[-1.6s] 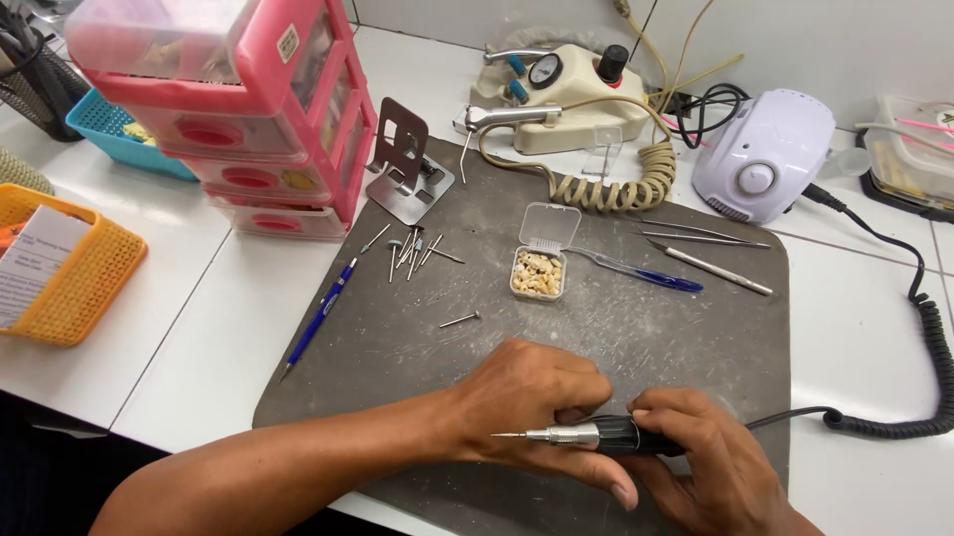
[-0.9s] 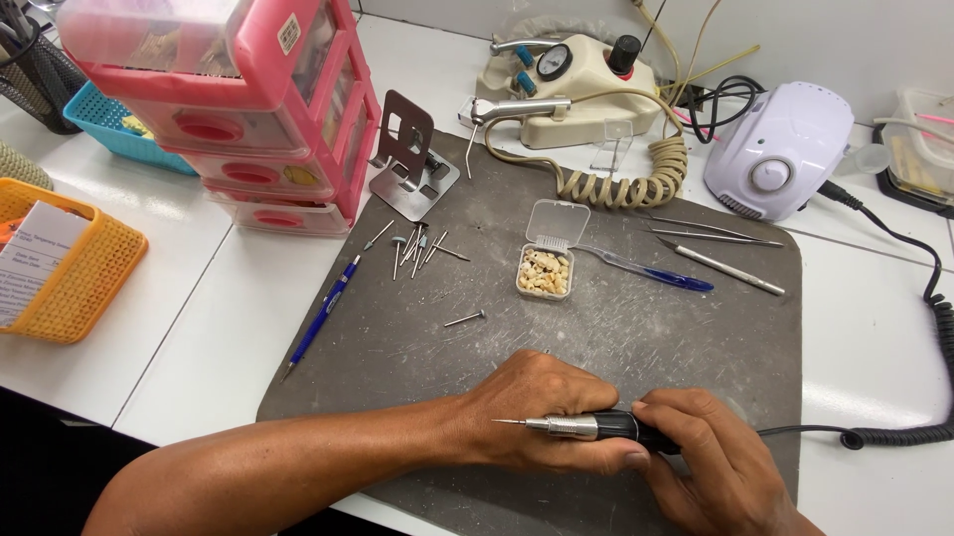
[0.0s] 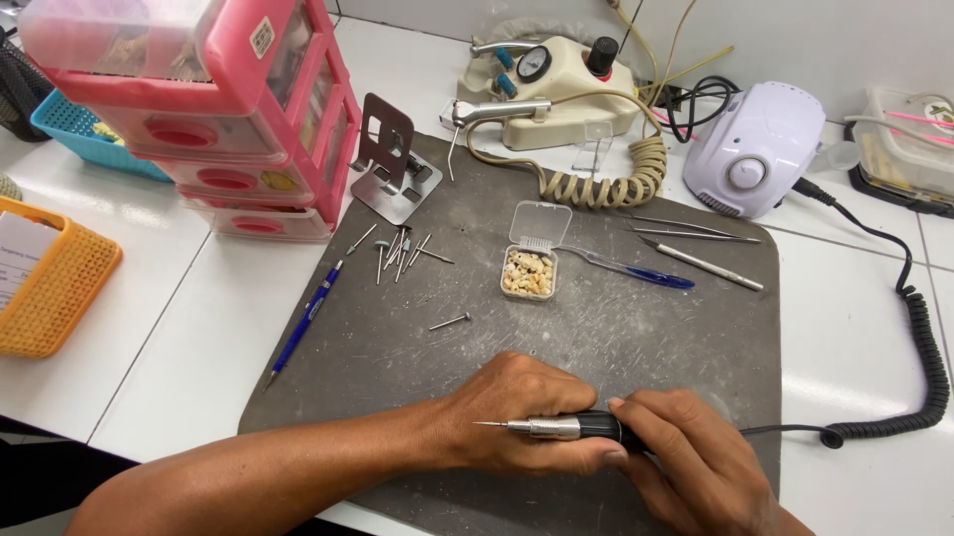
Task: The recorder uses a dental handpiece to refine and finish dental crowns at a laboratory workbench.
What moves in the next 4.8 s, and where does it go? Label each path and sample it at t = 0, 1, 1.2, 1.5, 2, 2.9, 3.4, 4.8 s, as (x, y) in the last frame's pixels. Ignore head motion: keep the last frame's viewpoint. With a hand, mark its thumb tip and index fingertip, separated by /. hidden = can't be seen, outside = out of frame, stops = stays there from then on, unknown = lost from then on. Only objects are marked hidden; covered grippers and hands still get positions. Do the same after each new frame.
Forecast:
black and silver dental handpiece: (599, 426) (636, 405) (654, 393) (658, 385) (655, 385) (622, 435) (602, 465) (659, 408)
left hand: (613, 462)/(552, 440) (575, 450)/(511, 392) (562, 406)/(520, 360) (560, 369)/(567, 348) (556, 363)/(564, 352) (591, 459)/(565, 401) (591, 493)/(574, 441) (571, 440)/(534, 389)
right hand: (612, 449)/(620, 405) (619, 438)/(633, 382) (638, 418)/(654, 366) (642, 413)/(659, 362) (640, 413)/(656, 364) (620, 455)/(635, 397) (610, 495)/(613, 441) (652, 397)/(655, 365)

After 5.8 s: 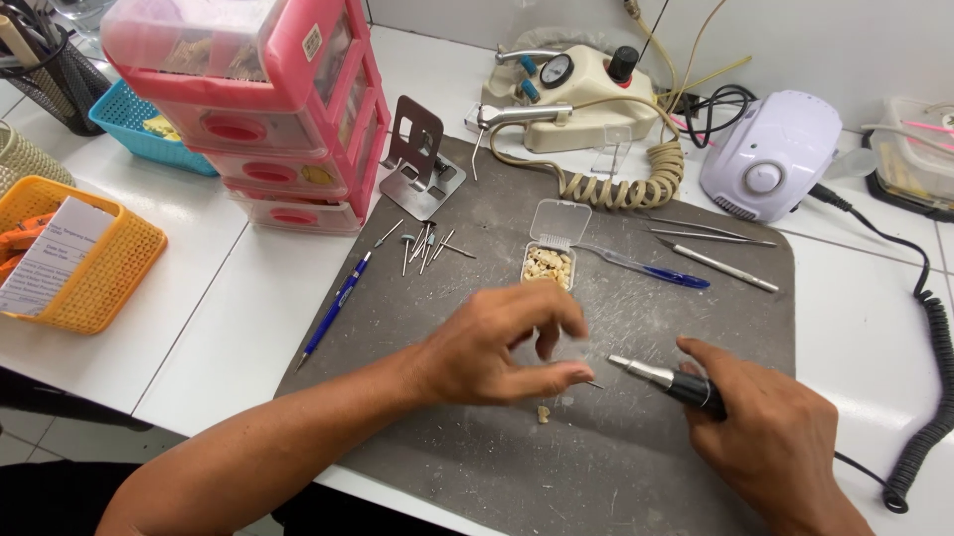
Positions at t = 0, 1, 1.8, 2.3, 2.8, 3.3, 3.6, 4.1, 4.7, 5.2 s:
black and silver dental handpiece: (692, 390) (706, 389) hidden hidden (761, 360) (785, 393) (778, 397) (763, 382) (768, 387) (764, 392)
ivory dental crown bridge: (549, 259) (549, 259) (548, 279) (542, 283) (532, 230) (530, 249) (539, 263) (533, 284) (531, 286) (531, 292)
left hand: (581, 355)/(573, 335) (543, 328)/(546, 259) (542, 282)/(539, 275) (545, 286)/(535, 279) (521, 234)/(538, 221) (527, 251)/(530, 238) (531, 267)/(533, 257) (530, 296)/(529, 275) (524, 302)/(541, 276) (531, 313)/(540, 284)
right hand: (678, 377)/(685, 343) (680, 404)/(715, 371) unknown

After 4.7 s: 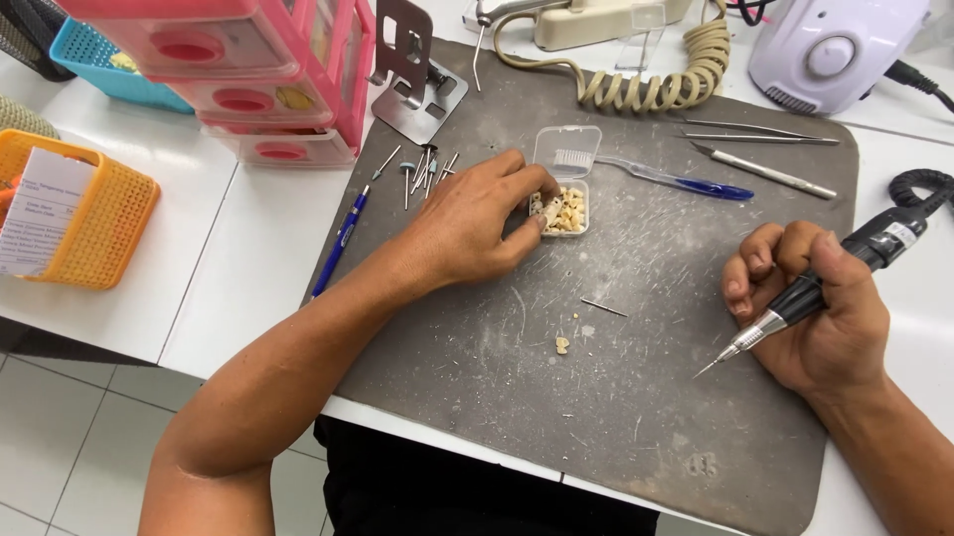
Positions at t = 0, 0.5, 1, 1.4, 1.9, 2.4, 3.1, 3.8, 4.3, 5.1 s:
black and silver dental handpiece: (809, 295) (804, 301) (804, 296) (845, 293) (799, 279) (800, 283) (805, 287) (728, 339) (667, 329) (635, 372)
ivory dental crown bridge: (538, 207) (538, 213) (536, 214) (569, 249) (581, 271) (575, 237) (573, 277) hidden hidden hidden
left hand: (532, 226)/(549, 196) (539, 236)/(548, 204) (538, 228)/(546, 204) (578, 262)/(587, 240) (590, 285)/(597, 268) (577, 253)/(585, 238) (565, 275)/(580, 267) (659, 376)/(707, 301) (613, 327)/(644, 299) (663, 415)/(582, 378)
right hand: (833, 237)/(817, 303) (818, 242)/(807, 298) (823, 239)/(805, 288) (883, 231)/(814, 301) (888, 263)/(754, 263) (786, 276)/(748, 260) (789, 278)/(751, 271) (747, 335)/(694, 312) (713, 504)/(688, 461) (650, 400)/(663, 359)

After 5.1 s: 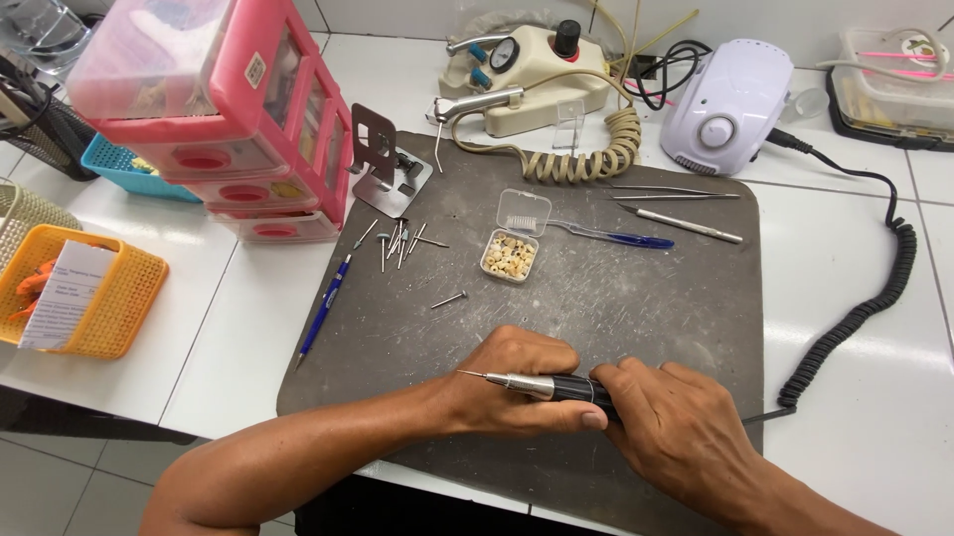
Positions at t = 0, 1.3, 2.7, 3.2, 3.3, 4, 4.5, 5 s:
black and silver dental handpiece: (578, 390) (627, 375) (620, 384) (600, 427) (595, 435) (593, 441) (594, 408) (680, 311)
left hand: (596, 421)/(532, 398) (535, 325)/(542, 315) (573, 420)/(554, 375) (571, 455)/(556, 412) (570, 461)/(555, 416) (576, 466)/(557, 427) (588, 431)/(558, 413) (516, 307)/(534, 272)
right hand: (598, 417)/(603, 379) (626, 403)/(630, 393) (620, 416)/(621, 403) (621, 448)/(613, 432) (621, 454)/(609, 442) (624, 460)/(611, 431) (601, 438)/(601, 396) (665, 332)/(679, 287)

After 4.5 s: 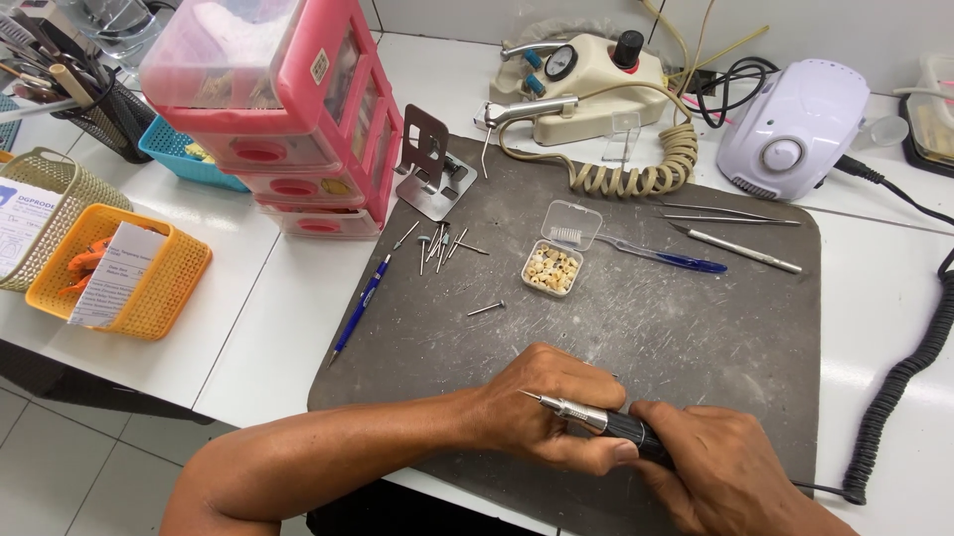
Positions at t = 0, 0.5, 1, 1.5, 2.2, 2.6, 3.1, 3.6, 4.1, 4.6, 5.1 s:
black and silver dental handpiece: (626, 429) (721, 335) (712, 323) (748, 302) (761, 311) (772, 350) (734, 333) (721, 360) (714, 363) stops
ivory dental crown bridge: hidden (548, 307) (541, 291) (543, 293) (569, 304) (579, 319) (567, 315) (569, 303) (571, 308) stops
left hand: (624, 453)/(590, 432) (550, 320)/(571, 285) (537, 304)/(553, 259) (548, 304)/(566, 271) (567, 317)/(586, 304) (573, 327)/(578, 317) (569, 327)/(560, 311) (569, 314)/(562, 301) (568, 317)/(566, 305) stops
right hand: (630, 460)/(632, 416) (704, 355)/(720, 309) (711, 346)/(702, 309) (743, 320)/(751, 271) (768, 320)/(736, 297) (750, 336)/(729, 331) (685, 324)/(658, 310) (667, 348)/(648, 325) (649, 355)/(631, 334) stops

